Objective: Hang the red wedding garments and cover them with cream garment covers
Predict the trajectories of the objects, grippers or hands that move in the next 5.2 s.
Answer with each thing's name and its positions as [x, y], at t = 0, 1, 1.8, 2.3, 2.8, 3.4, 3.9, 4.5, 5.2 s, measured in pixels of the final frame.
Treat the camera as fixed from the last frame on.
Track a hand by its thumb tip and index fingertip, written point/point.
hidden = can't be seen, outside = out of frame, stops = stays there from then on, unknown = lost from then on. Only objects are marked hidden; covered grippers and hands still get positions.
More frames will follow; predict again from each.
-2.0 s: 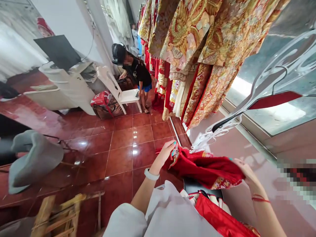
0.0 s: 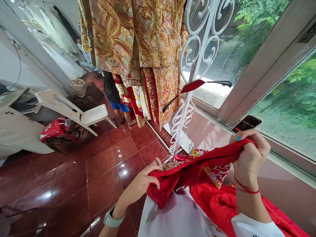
red embroidered drawstring skirt: [195, 171] [177, 146] [174, 125] [177, 129] [181, 135] [190, 126] [186, 128] [176, 124] [177, 125]
left hand: [149, 180]/[159, 186] [144, 131]/[152, 124] [143, 110]/[148, 108] [156, 97]/[161, 96] [161, 100]/[166, 96] [163, 101]/[168, 96] [166, 103]/[169, 99] [168, 116]/[165, 104] [175, 150]/[177, 146]

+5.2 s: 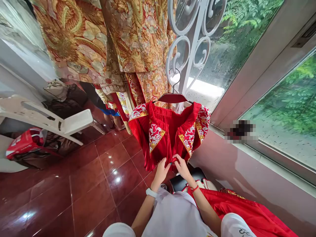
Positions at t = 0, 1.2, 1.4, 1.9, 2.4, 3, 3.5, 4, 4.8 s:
left hand: [169, 164]/[170, 159] [171, 171]/[174, 168] [171, 172]/[174, 170] [167, 172]/[170, 167] [170, 161]/[173, 160] [168, 160]/[171, 166] unknown
right hand: [174, 163]/[172, 161] [174, 166]/[175, 169] [174, 167]/[176, 173] [175, 152]/[176, 161] [174, 157]/[173, 162] [175, 132]/[175, 139] [158, 179]/[148, 174] [185, 149]/[181, 141] [169, 148]/[169, 149]

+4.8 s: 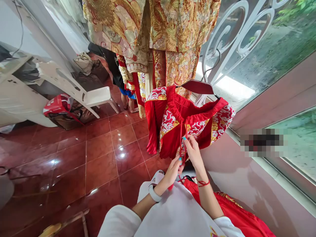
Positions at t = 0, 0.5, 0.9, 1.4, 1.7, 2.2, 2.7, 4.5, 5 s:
red embroidered drawstring skirt: [184, 126] [182, 134] [178, 134] [180, 135] [184, 135] [184, 129] [186, 133] [183, 131] [181, 134]
left hand: [181, 156]/[184, 159] [190, 194]/[180, 204] [168, 187]/[165, 200] [178, 94]/[177, 97] unknown

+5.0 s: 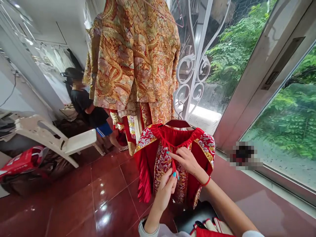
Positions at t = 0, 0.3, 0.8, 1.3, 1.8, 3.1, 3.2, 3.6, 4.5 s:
left hand: [176, 173]/[178, 173] [169, 167]/[172, 175] [176, 146]/[182, 144] [127, 144]/[128, 140] [106, 153]/[102, 149] unknown
right hand: [174, 158]/[166, 155] [171, 159]/[165, 154] [180, 157]/[174, 156] [188, 158]/[184, 159] [203, 143]/[198, 142] [197, 139]/[194, 142] [197, 142]/[192, 141] [194, 133]/[191, 133] [179, 143]/[180, 146]

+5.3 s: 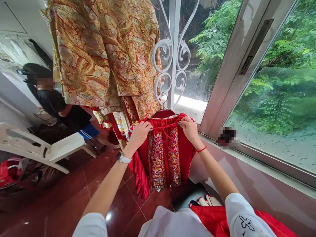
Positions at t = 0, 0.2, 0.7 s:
left hand: [153, 130]/[154, 131] [156, 130]/[155, 132] [138, 122]/[136, 123]
right hand: [179, 123]/[176, 126] [179, 123]/[177, 129] [187, 121]/[185, 118]

